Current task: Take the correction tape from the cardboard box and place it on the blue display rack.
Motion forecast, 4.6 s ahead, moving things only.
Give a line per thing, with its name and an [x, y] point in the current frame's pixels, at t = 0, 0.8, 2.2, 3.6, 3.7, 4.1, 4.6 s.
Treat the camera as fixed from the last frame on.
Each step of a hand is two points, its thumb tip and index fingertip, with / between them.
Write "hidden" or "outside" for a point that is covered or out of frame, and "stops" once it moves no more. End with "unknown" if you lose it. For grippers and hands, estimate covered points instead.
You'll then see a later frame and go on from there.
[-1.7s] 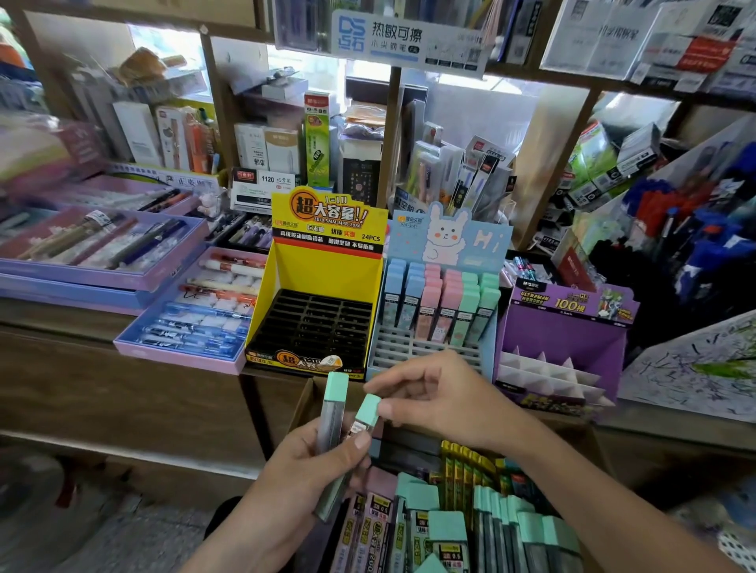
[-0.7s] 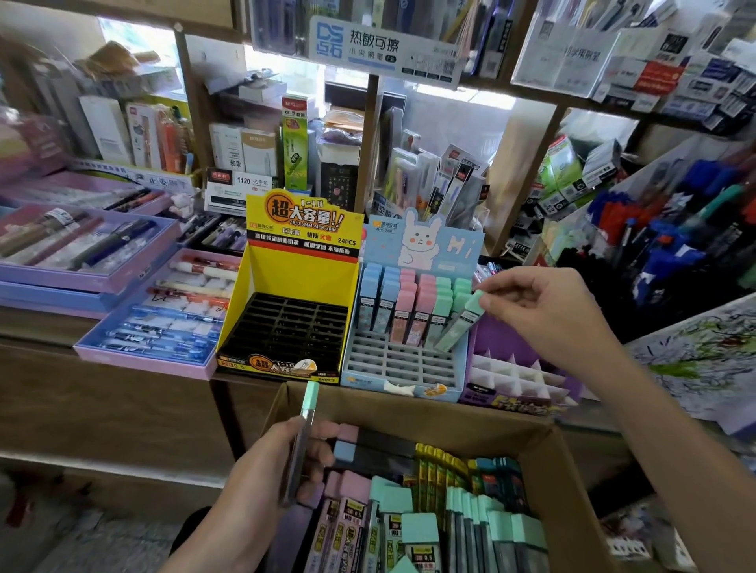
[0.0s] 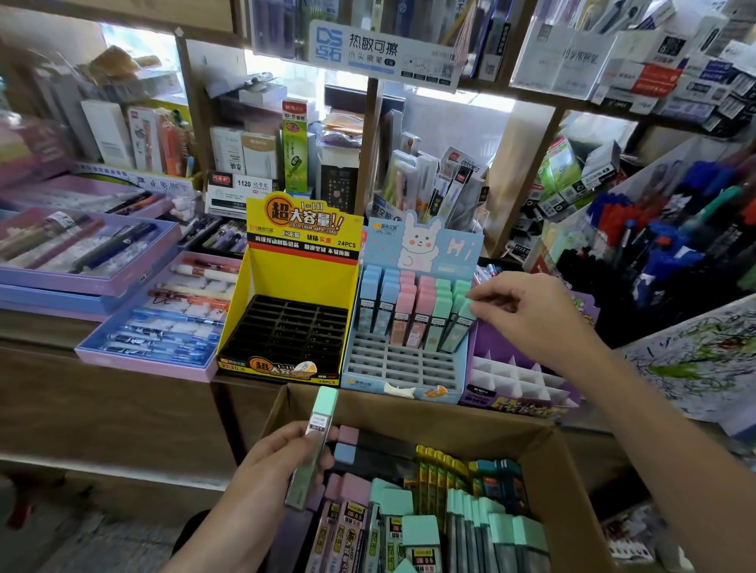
slim green-capped case: [311, 447] [315, 447] [444, 326] [438, 323] stops
left hand: [318, 432]/[339, 435] [323, 437]/[339, 441] [446, 331]/[442, 335] [437, 352]/[438, 339] [430, 370]/[434, 357] outside/[399, 548] outside
right hand: [475, 305]/[466, 294] [467, 304]/[461, 300] [473, 490]/[484, 508] [469, 483]/[468, 481] [470, 474]/[462, 459] outside/[429, 529] outside

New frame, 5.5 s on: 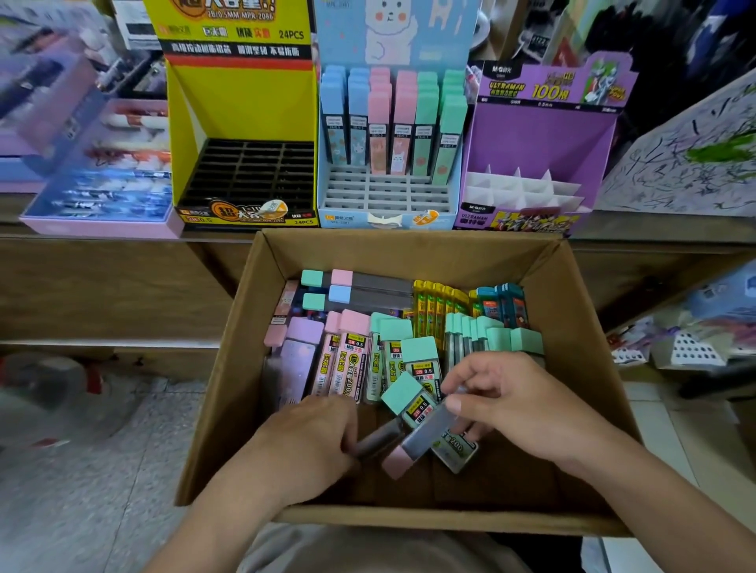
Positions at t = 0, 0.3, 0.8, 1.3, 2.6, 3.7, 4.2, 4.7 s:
slim pink-capped case: [373, 441] [368, 426] [373, 369] [338, 309] [283, 338] [288, 330] [301, 304] [260, 285]
slim pink-capped case: [424, 436] [414, 433] [367, 399] [341, 321] [246, 334] [252, 322] [265, 287] [214, 261]
slim blue-capped case: [367, 298] [367, 298] [367, 298] [367, 298] [360, 306] [353, 297] [330, 309] [286, 299]
slim pink-capped case: [370, 282] [370, 282] [370, 282] [370, 282] [360, 292] [345, 270] [342, 285] [375, 255]
left hand: [359, 450]/[357, 437] [368, 434]/[371, 411] [369, 379]/[387, 371] [331, 327]/[327, 301] [304, 335]/[314, 318] [312, 323]/[320, 317] [328, 294]/[345, 278] [291, 277]/[310, 275]
right hand: [450, 401]/[443, 393] [448, 401]/[430, 384] [413, 374]/[400, 347] [395, 336]/[381, 320] [364, 313]/[366, 280] [354, 292]/[343, 267] [329, 301]/[327, 270] [357, 266]/[351, 246]

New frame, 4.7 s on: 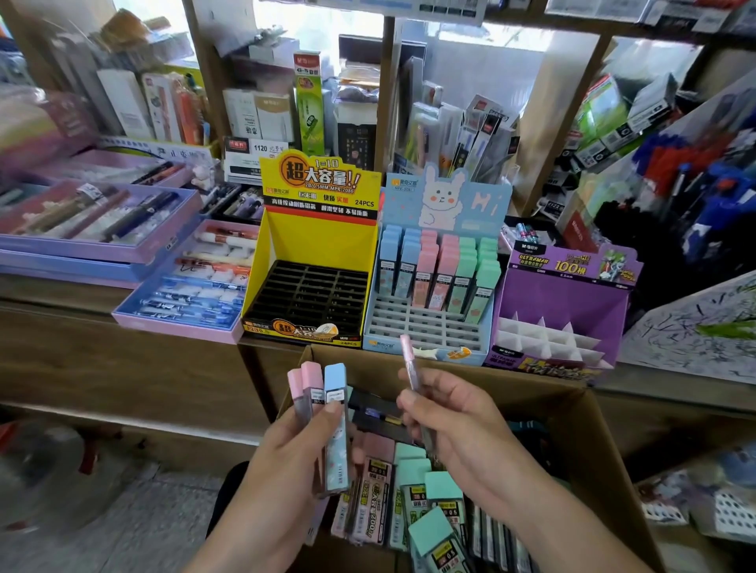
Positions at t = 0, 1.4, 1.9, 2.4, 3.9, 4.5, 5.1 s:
slim pink-capped case: [317, 413] [315, 379] [316, 379] [318, 378] [314, 386] stops
slim pink-capped case: [300, 404] [300, 374] stops
slim blue-capped case: [335, 428] [329, 401] [330, 401] [331, 400] [399, 267] [390, 268] [385, 273]
slim pink-capped case: [417, 392] [435, 276] [420, 283] [424, 276] stops
left hand: [342, 406]/[358, 405] [336, 379]/[346, 381] [336, 378]/[346, 380] [336, 385]/[345, 381] [322, 377]/[347, 374] stops
right hand: [400, 401]/[395, 379] [443, 283]/[437, 277] [432, 288]/[427, 292] [431, 299]/[428, 292] [411, 231]/[406, 228] [397, 236]/[393, 235] [399, 246]/[397, 256]

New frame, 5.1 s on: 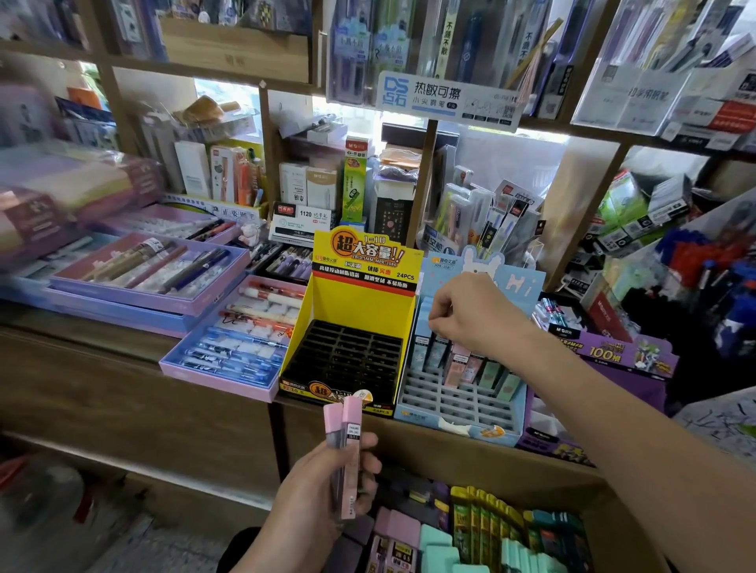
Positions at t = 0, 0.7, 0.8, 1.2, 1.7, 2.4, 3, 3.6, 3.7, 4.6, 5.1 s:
slim pink-capped case: [351, 456] [356, 453] [356, 454] [376, 456] [484, 364] stops
slim pink-capped case: [334, 443] [338, 447] [340, 445] [347, 458] [340, 462] [340, 466] [341, 467] [369, 446] [384, 433] [458, 363] [467, 370]
left hand: [360, 449]/[383, 450] [363, 444]/[382, 442] [359, 442]/[383, 445] [366, 442]/[394, 451] [350, 436]/[378, 446] [347, 435]/[380, 449] [349, 432]/[375, 447] [381, 428]/[394, 433] [399, 422]/[403, 427] [468, 363]/[477, 353] [474, 375]/[479, 368]
right hand: [436, 319]/[434, 329] [396, 366]/[393, 361] [380, 386]/[374, 373] [387, 404]/[388, 398] [497, 335]/[498, 327] [490, 345]/[490, 341] [490, 343]/[485, 342] [529, 545]/[522, 524] [528, 552]/[523, 537] [526, 545]/[524, 531] [526, 548]/[528, 538]

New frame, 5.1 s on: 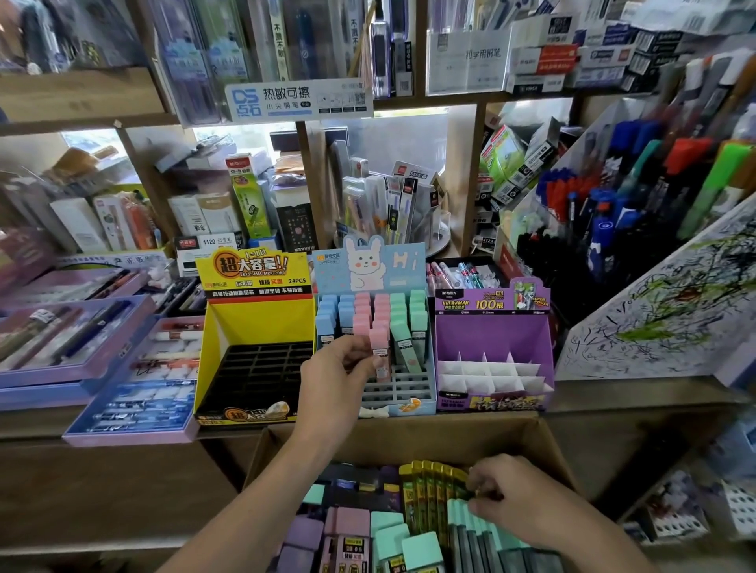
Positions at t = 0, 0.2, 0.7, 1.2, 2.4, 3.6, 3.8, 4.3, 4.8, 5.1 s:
slim pink-capped case: hidden hidden hidden hidden hidden outside outside [205, 562] [192, 554] [198, 551]
slim pink-capped case: hidden hidden hidden hidden [273, 518] [273, 518] [273, 518] [273, 518] [288, 509] [297, 504]
left hand: [377, 357]/[376, 350] [382, 355]/[376, 355] [389, 373]/[396, 363] [407, 376]/[403, 350] outside/[303, 556] outside outside/[207, 572] outside/[223, 563] [208, 572]/[216, 552] [217, 566]/[220, 542]
right hand: [463, 502]/[463, 493] [462, 505]/[465, 496] [462, 506]/[464, 496] [461, 504]/[464, 493] outside outside [276, 554]/[274, 546] [287, 485]/[275, 486] [258, 550]/[269, 525] [295, 508]/[283, 495]

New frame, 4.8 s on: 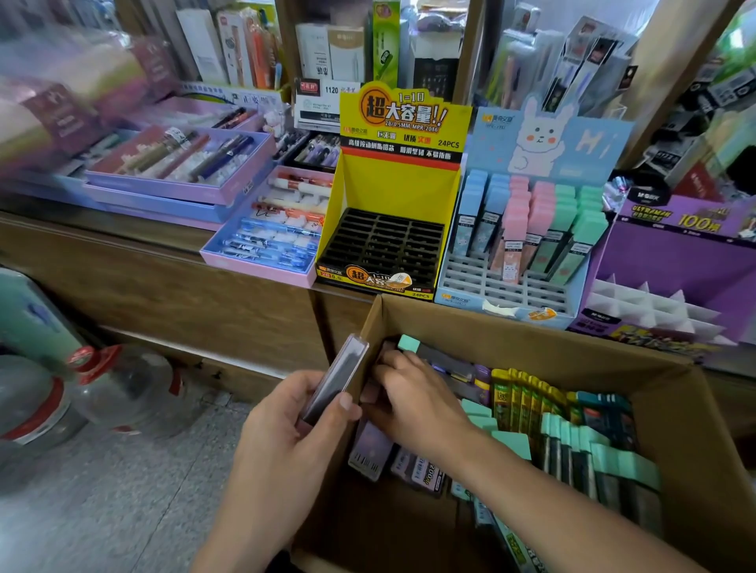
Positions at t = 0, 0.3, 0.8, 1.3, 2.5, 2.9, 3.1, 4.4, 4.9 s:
slim pink-capped case: [334, 380] [340, 380] [405, 392] [371, 383] [390, 385] [416, 410] [446, 431] [426, 387] [441, 391]
slim pink-capped case: [397, 372] [409, 371] [427, 412] [383, 381] [402, 379] [429, 400] [462, 422] [397, 366] [418, 373]
bunch of green-capped cases: [435, 356] [435, 356] [435, 356] [434, 363] [439, 395] [484, 369] [511, 404] [502, 430] [491, 420]
left hand: [349, 400]/[353, 386] [355, 398]/[361, 379] [418, 410]/[430, 405] [402, 410]/[405, 394] [406, 395]/[420, 397] [440, 434]/[445, 395] [464, 454]/[472, 412] [420, 350]/[452, 362] [443, 365]/[464, 361]
right hand: [362, 396]/[369, 380] [409, 373]/[397, 359] [460, 361]/[440, 354] [441, 371]/[440, 344] [440, 403]/[445, 394] [461, 353]/[456, 363] [490, 351]/[457, 402] [479, 397]/[462, 390] [469, 382]/[453, 372]

